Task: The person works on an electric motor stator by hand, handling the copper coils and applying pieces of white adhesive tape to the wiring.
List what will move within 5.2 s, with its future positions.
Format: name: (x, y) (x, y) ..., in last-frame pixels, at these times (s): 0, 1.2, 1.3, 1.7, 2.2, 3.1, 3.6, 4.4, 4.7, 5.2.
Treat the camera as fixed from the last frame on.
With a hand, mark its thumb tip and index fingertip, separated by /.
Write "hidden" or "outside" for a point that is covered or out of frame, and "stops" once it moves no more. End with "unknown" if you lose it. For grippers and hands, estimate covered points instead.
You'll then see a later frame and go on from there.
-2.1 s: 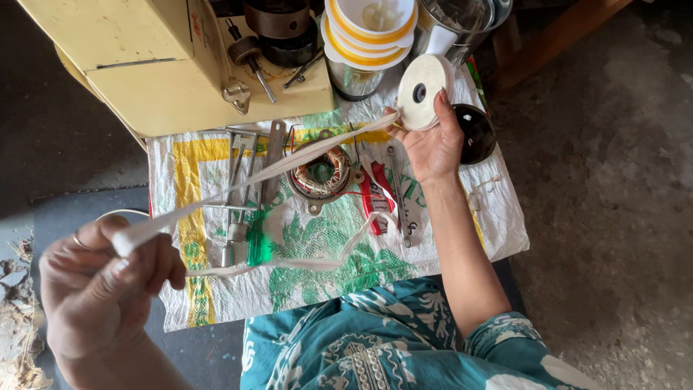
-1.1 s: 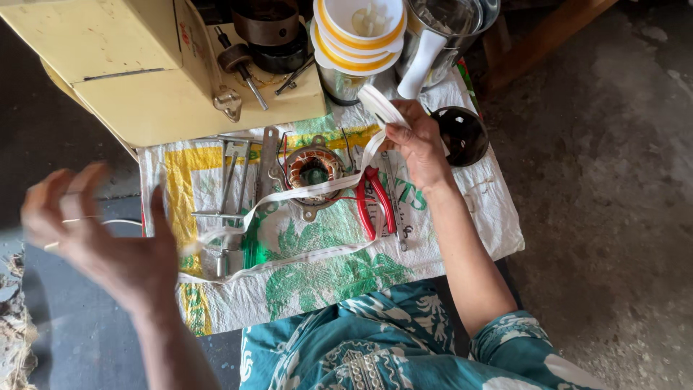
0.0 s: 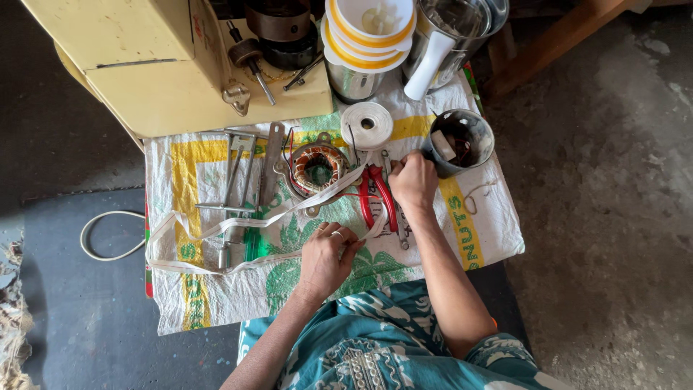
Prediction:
unwound strip of white tape: (374, 231) (396, 196) (407, 203) (395, 215) (395, 227) (375, 199) (370, 214) (372, 212) (368, 218) (364, 218)
left hand: (359, 242)/(352, 243) (387, 229)/(390, 205) (389, 239)/(391, 221) (403, 234)/(391, 220) (389, 226)/(386, 215) (376, 217)/(374, 209) (367, 203)/(369, 200) (372, 194)/(372, 188) (369, 190)/(369, 187) (364, 188)/(365, 189)
right hand: (399, 164)/(403, 165) (425, 184)/(420, 186) (422, 180)/(419, 183) (393, 180)/(395, 183) (386, 183)/(390, 187) (385, 194)/(387, 194) (377, 198)/(375, 197) (389, 196)/(376, 168) (382, 196)/(399, 156) (375, 195)/(376, 194)

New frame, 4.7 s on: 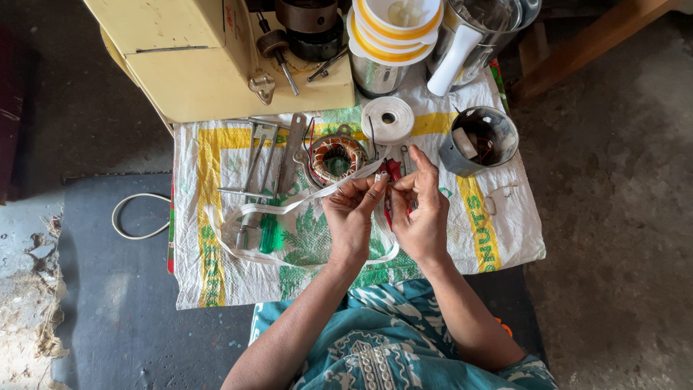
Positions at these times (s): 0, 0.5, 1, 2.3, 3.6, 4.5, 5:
unwound strip of white tape: (380, 211) (376, 211) (374, 210) (379, 207) (384, 203) (380, 190) (382, 187)
right hand: (396, 189)/(414, 149) (388, 188)/(389, 187) (392, 192)/(396, 193) (391, 192)/(394, 197) (392, 187)/(395, 189) stops

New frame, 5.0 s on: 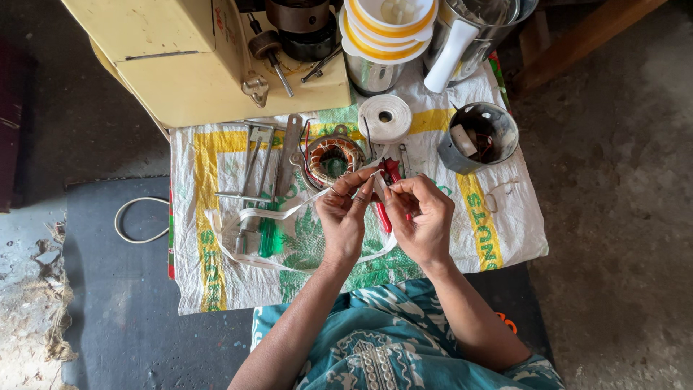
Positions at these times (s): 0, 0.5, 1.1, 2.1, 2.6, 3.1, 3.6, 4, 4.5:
unwound strip of white tape: (379, 190) (378, 191) (380, 194) (383, 212) (379, 214) (379, 217) (374, 230) (378, 225) (377, 231)
left hand: (370, 185)/(373, 173) (370, 184)/(371, 172) (369, 187)/(370, 176) (377, 180)/(369, 157) (368, 171)/(366, 163) (369, 172)/(370, 168) (361, 168)/(366, 164) (364, 170)/(367, 170) (359, 164)/(361, 167)
right hand: (388, 191)/(392, 193) (385, 192)/(391, 193) (386, 187)/(390, 191) (385, 175)/(390, 178) (383, 176)/(388, 177) (380, 176)/(385, 179) (372, 179)/(376, 179) stops

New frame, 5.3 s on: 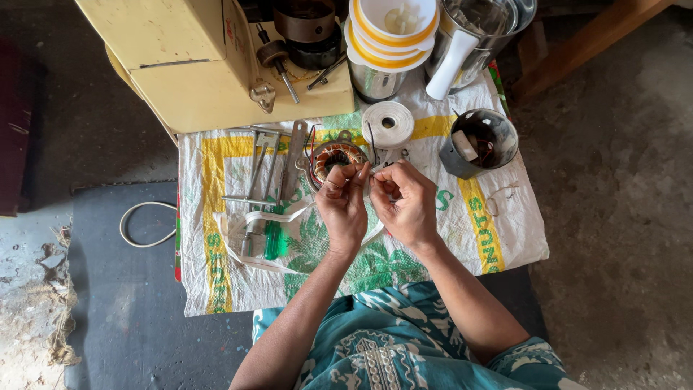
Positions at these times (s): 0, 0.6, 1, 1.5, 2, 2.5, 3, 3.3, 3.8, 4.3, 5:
left hand: (365, 171)/(363, 179) (363, 171)/(361, 180) (368, 174)/(367, 178) (362, 176)/(364, 176) (365, 178)/(367, 173) (368, 183)/(362, 178) (372, 190)/(369, 187) (372, 193)/(371, 191) (371, 193)/(364, 189) (372, 196)/(371, 191) (375, 193)/(373, 190)
right hand: (374, 183)/(379, 182) (376, 183)/(374, 177) (379, 180)/(380, 181) (377, 188)/(374, 177) (382, 187)/(384, 178) (380, 186)/(380, 188) (383, 190)/(386, 193) (382, 195)/(381, 198) stops

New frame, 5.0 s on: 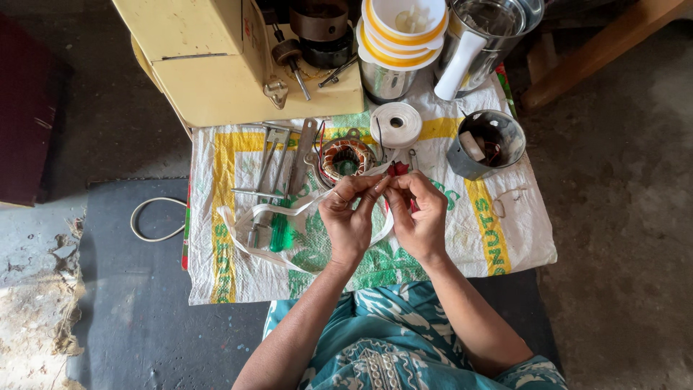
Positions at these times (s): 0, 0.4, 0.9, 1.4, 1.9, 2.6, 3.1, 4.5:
left hand: (383, 185)/(381, 181) (386, 192)/(381, 185) (380, 194)/(378, 190) (383, 197)/(382, 194) (381, 204)/(381, 202) (382, 202)/(382, 198) (383, 198)/(373, 191) (380, 198)/(378, 180)
right hand: (390, 188)/(390, 189) (389, 190)/(387, 193) (403, 183)/(395, 181) (396, 187)/(391, 185) (391, 188)/(392, 194) (397, 180)/(382, 173) (390, 190)/(374, 168) (388, 178)/(386, 179)

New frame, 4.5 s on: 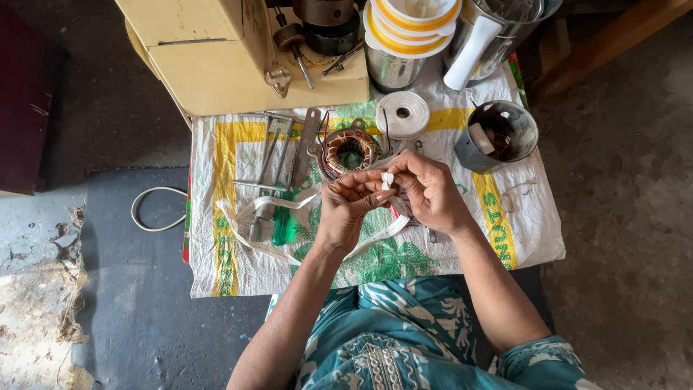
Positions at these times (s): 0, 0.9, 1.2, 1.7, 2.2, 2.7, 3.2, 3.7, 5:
left hand: (385, 195)/(383, 176) (382, 200)/(377, 189) (378, 181)/(379, 183) (381, 176)/(383, 178) (376, 173)/(379, 177) (379, 175)/(380, 176) (377, 176)/(379, 176) (377, 179)/(380, 179) (385, 182)/(390, 182)
right hand: (395, 174)/(392, 175) (392, 179)/(393, 179) (392, 178)/(391, 177) (390, 178)/(392, 176) (389, 178)/(392, 176) (388, 180)/(389, 180) (384, 183)/(388, 182) (391, 181)/(395, 187) (408, 160)/(409, 157)

